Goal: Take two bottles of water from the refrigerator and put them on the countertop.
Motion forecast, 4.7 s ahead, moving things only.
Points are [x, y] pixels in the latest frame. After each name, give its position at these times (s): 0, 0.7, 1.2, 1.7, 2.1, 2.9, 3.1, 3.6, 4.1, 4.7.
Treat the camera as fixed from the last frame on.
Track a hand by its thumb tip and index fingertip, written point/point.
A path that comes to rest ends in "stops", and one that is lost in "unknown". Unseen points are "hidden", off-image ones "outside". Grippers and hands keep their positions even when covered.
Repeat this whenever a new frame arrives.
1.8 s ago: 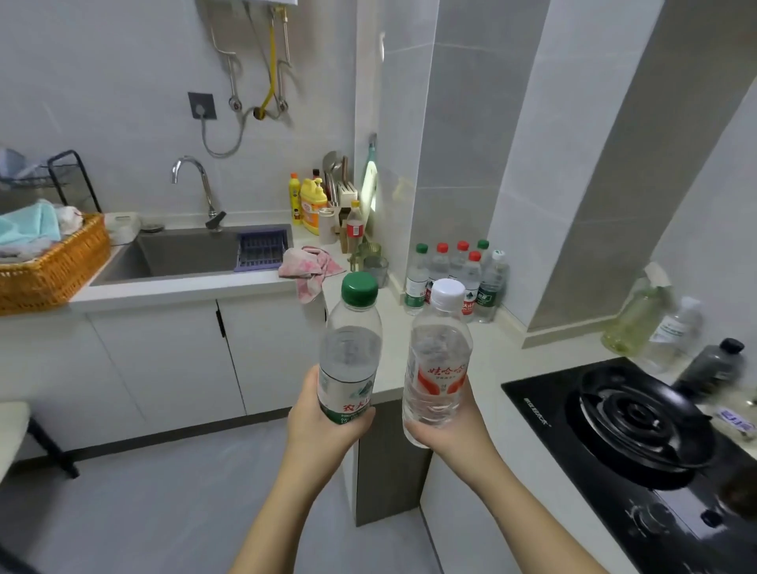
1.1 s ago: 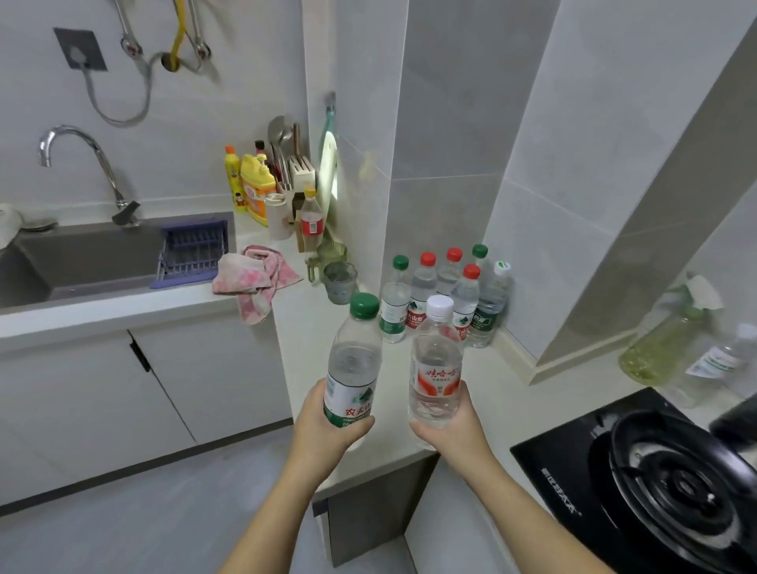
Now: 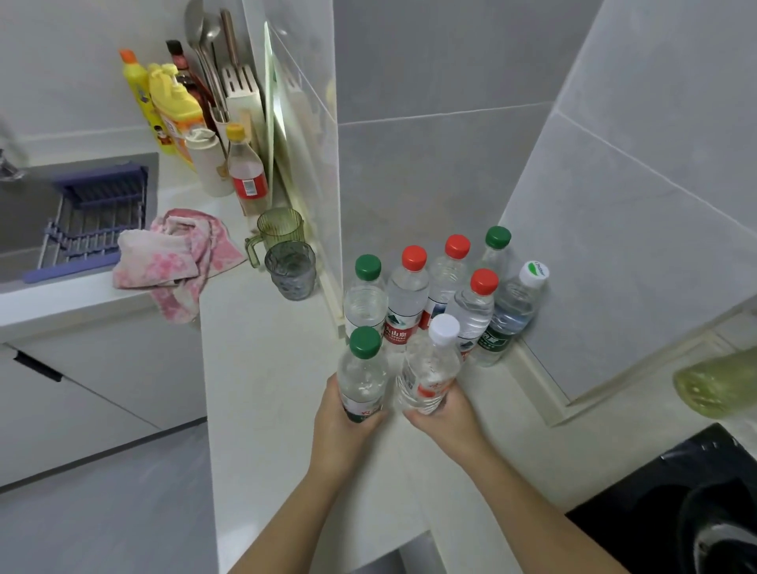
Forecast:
green-capped water bottle: [363, 378] [383, 347] [385, 344] [384, 345] [382, 345] [381, 344] [382, 345] [383, 344] [384, 346] [386, 354]
white-capped water bottle with red label: [431, 367] [431, 335] [429, 332] [426, 331] [426, 331] [426, 331] [426, 331] [427, 329] [425, 327] [428, 319]
left hand: [386, 411]/[363, 373] [396, 385]/[374, 358] [398, 381]/[374, 343] [398, 385]/[373, 349] [397, 386]/[369, 347] [395, 390]/[365, 345] [362, 413]/[322, 359] [395, 390]/[367, 321] [398, 387]/[366, 318] [304, 476]/[258, 389]
right hand: [404, 412]/[417, 378] [407, 383]/[435, 370] [410, 381]/[436, 376] [462, 368]/[494, 357] [448, 366]/[485, 349] [448, 380]/[483, 354] [434, 398]/[463, 358] [421, 370]/[442, 375] [421, 368]/[442, 371] [394, 429]/[406, 370]

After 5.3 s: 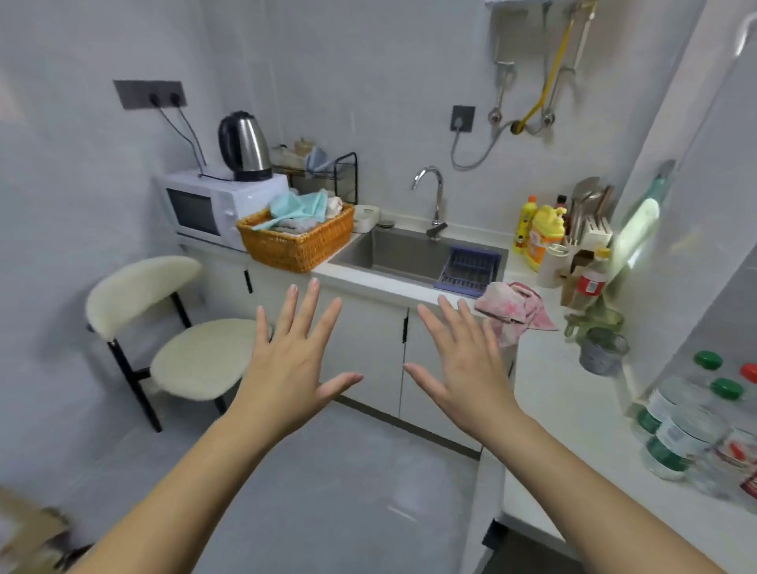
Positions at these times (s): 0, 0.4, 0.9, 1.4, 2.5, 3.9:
left hand: [363, 368]/[336, 295] outside outside unknown
right hand: [408, 362]/[420, 303] [64, 433]/[67, 351] outside outside unknown

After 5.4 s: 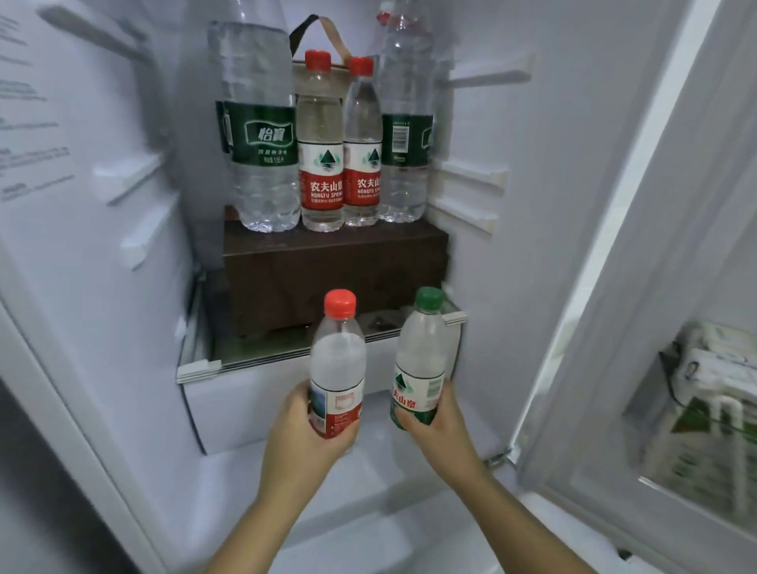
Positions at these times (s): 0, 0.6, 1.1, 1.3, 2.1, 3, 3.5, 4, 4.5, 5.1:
red-capped water bottle with blue picture on label: [337, 369] [330, 387] [327, 383] [325, 391] [329, 410] outside hidden hidden hidden hidden
green-capped water bottle: [420, 360] [414, 376] [421, 385] [425, 389] [434, 390] outside hidden hidden hidden hidden
left hand: [365, 425]/[332, 388] [359, 438]/[328, 411] [356, 419]/[324, 391] [355, 432]/[328, 399] [360, 457]/[333, 427] outside unknown
right hand: [398, 412]/[414, 376] [392, 427]/[412, 390] [392, 430]/[414, 384] [395, 425]/[414, 385] [400, 427]/[417, 406] outside unknown

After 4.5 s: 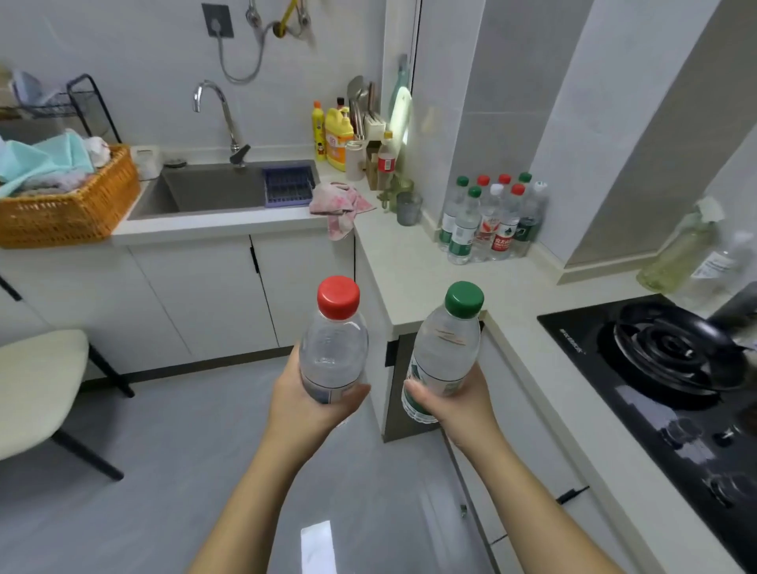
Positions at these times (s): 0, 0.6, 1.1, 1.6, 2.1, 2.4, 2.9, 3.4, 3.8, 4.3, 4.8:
red-capped water bottle with blue picture on label: [334, 347] [443, 262] [474, 216] [498, 229] [498, 235] [499, 239] [516, 239] stops
green-capped water bottle: [444, 352] [528, 273] [531, 222] [539, 231] [542, 238] [542, 239] [546, 233] stops
left hand: [364, 391]/[336, 350] [458, 298]/[439, 273] [480, 244]/[473, 217] [500, 257]/[496, 234] [504, 259]/[498, 236] [501, 262]/[495, 248] [509, 259]/[494, 259] [509, 259]/[495, 255] [510, 259]/[495, 256] [502, 266]/[488, 245] [476, 265]/[462, 240]
right hand: [405, 382]/[424, 345] [494, 299]/[503, 286] [506, 250]/[521, 236] [519, 255]/[532, 242] [521, 263]/[530, 253] [517, 266]/[532, 260] [526, 265]/[543, 262] [523, 269]/[536, 261] [525, 269]/[535, 259] [523, 276]/[536, 269] [494, 271]/[504, 258]

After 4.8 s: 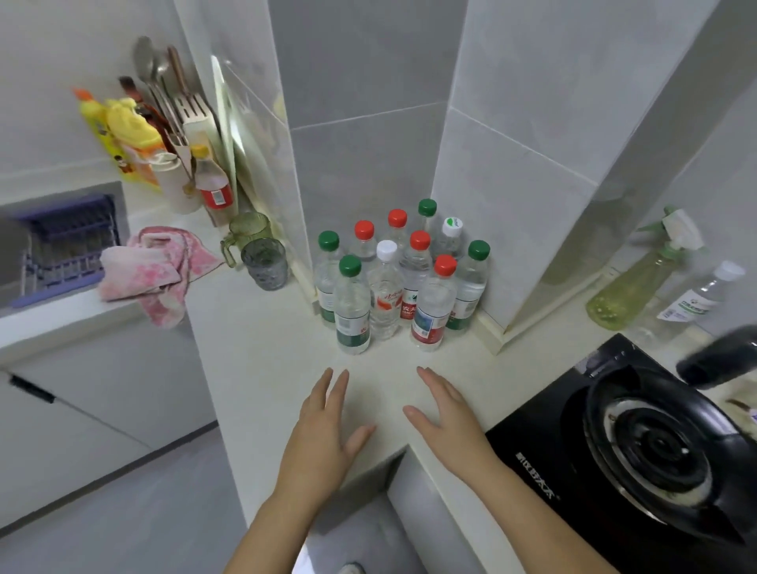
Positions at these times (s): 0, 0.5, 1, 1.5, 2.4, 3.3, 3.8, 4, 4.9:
left hand: [373, 418]/[343, 365] outside/[209, 565] outside unknown
right hand: [407, 404]/[419, 365] [331, 551]/[325, 475] outside unknown

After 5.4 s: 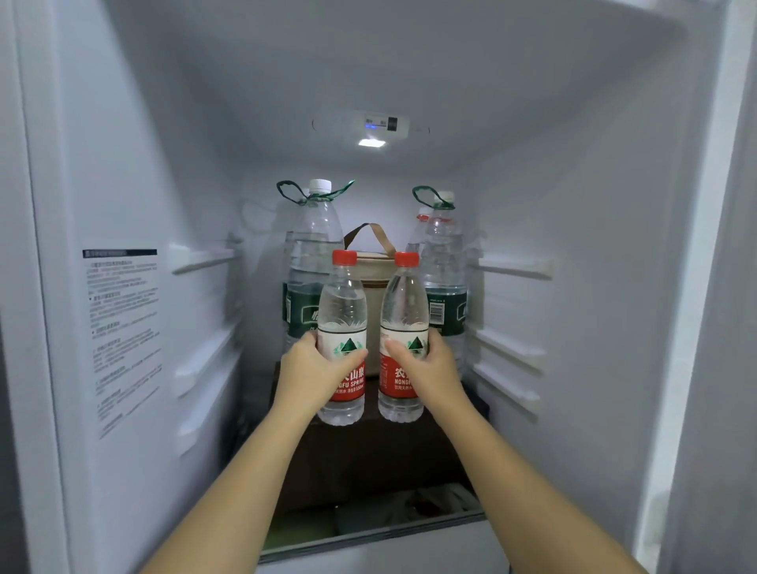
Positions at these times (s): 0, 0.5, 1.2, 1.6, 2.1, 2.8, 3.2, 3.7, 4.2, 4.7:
red-capped water bottle with red label: [342, 338] [342, 423] outside outside outside outside outside outside outside hidden
red-capped water bottle with red label: [403, 337] [441, 426] outside outside outside outside outside outside hidden hidden
left hand: [364, 352]/[335, 335] [372, 457]/[341, 423] outside outside outside outside outside outside unknown
right hand: [384, 340]/[401, 322] [417, 451]/[439, 419] outside outside outside outside outside outside unknown

